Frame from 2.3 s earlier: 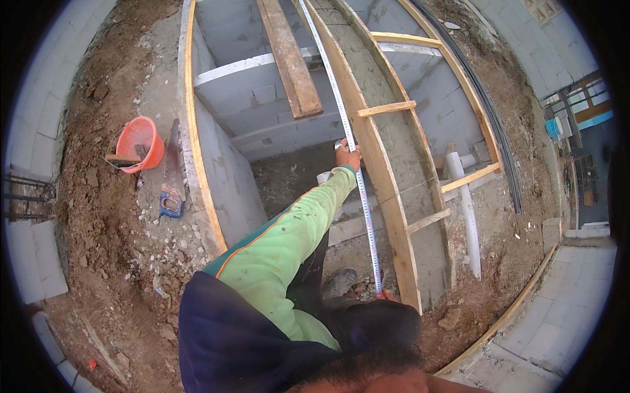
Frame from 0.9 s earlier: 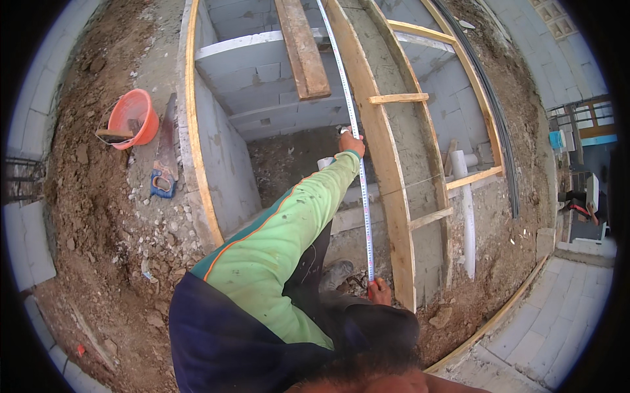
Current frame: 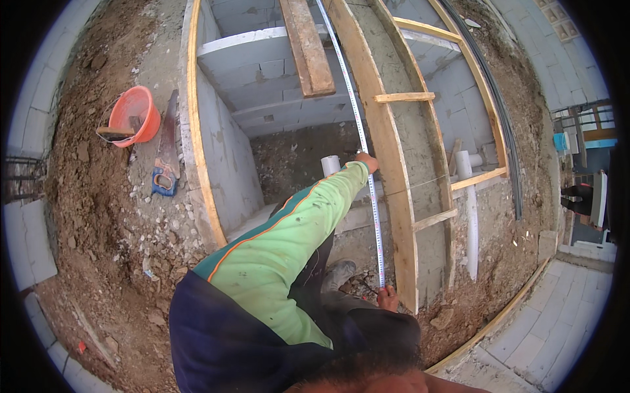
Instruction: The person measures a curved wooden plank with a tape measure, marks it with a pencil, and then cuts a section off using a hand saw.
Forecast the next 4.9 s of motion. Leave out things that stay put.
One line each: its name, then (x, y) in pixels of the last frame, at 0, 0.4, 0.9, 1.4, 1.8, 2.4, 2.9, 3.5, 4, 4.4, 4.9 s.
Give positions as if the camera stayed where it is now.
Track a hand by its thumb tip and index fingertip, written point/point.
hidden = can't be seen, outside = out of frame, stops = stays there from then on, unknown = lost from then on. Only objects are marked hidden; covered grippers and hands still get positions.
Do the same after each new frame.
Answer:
orange tape measure: (383, 290) (383, 292) (394, 279) (398, 276) stops
left hand: (376, 163)/(368, 161) (379, 168)/(369, 161) (380, 145)/(365, 153) stops
right hand: (381, 289)/(380, 292) (381, 287)/(381, 287) (388, 281)/(393, 277) stops

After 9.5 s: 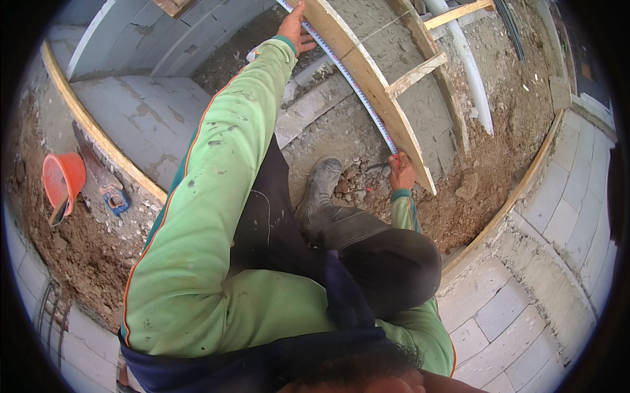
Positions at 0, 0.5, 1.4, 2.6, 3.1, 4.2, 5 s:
orange tape measure: (396, 155) (395, 155) (396, 156) (396, 156) (395, 156) (397, 180) (371, 361)
right hand: (391, 158)/(398, 152) (392, 158)/(397, 154) (392, 159)/(398, 152) (391, 159)/(399, 154) (391, 158)/(399, 153) (391, 179)/(394, 169) (364, 372)/(390, 345)

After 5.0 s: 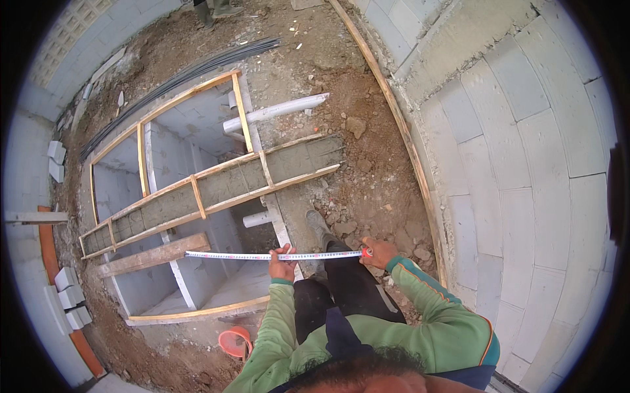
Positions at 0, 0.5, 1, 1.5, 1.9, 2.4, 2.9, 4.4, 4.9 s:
orange tape measure: (366, 253) (299, 278) (260, 303) (265, 321) (258, 310) (279, 302) (298, 293) (533, 286) (568, 312)
long thin wooden plank: (399, 118) (399, 118) (399, 118) (429, 192) (430, 211) (432, 216) (446, 182) (557, 195) hidden
left hand: (271, 251)/(282, 251) (291, 260)/(302, 264) (261, 290)/(268, 298) (264, 315)/(272, 324) (262, 306)/(265, 318) (268, 290)/(272, 299) (290, 275)/(298, 281) (546, 249)/(547, 269) (590, 262)/(596, 288)
right hand: (364, 260)/(366, 239) (349, 289)/(356, 278) (374, 261)/(375, 254) (432, 258)/(436, 253) (431, 258)/(436, 252) (427, 272)/(430, 262) (431, 293)/(441, 283) (476, 375)/(497, 352) unknown

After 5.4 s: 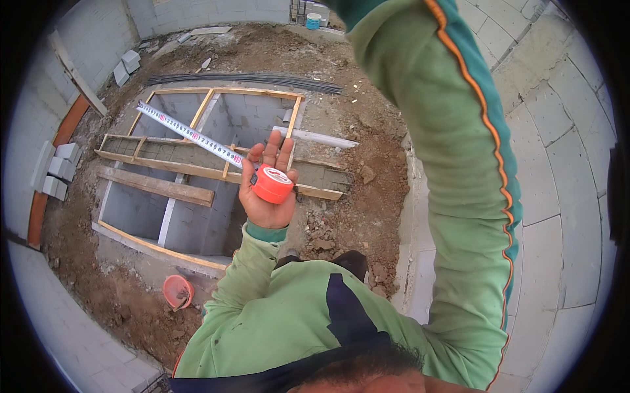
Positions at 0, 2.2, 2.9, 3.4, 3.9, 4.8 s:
orange tape measure: (272, 184) (235, 309) (309, 347) (273, 386) (229, 359) (213, 362)
left hand: (243, 162)/(258, 145) (227, 295)/(240, 295) (299, 346)/(307, 343) (255, 378)/(265, 375) (216, 345)/(228, 347) (214, 358)/(222, 360)

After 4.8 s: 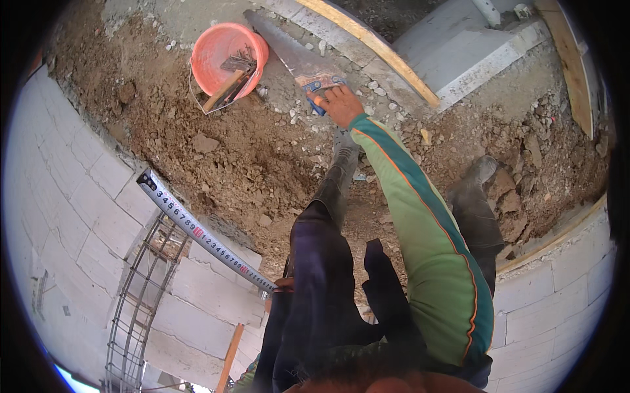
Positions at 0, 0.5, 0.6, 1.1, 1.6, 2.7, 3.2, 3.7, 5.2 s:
orange tape measure: (277, 290) (317, 246) (329, 247) (474, 220) (588, 93) hidden hidden hidden hidden
hand saw with blue handle: (300, 64) (548, 283) (572, 287) (533, 273) hidden hidden hidden hidden hidden
left hand: (281, 287)/(293, 280) (297, 230)/(308, 228) (317, 224)/(327, 225) (515, 175)/(503, 181) unknown
right hand: (330, 104)/(310, 94) (506, 258)/(519, 229) (550, 287)/(548, 265) (532, 273)/(526, 272) (568, 233)/(561, 234) unknown

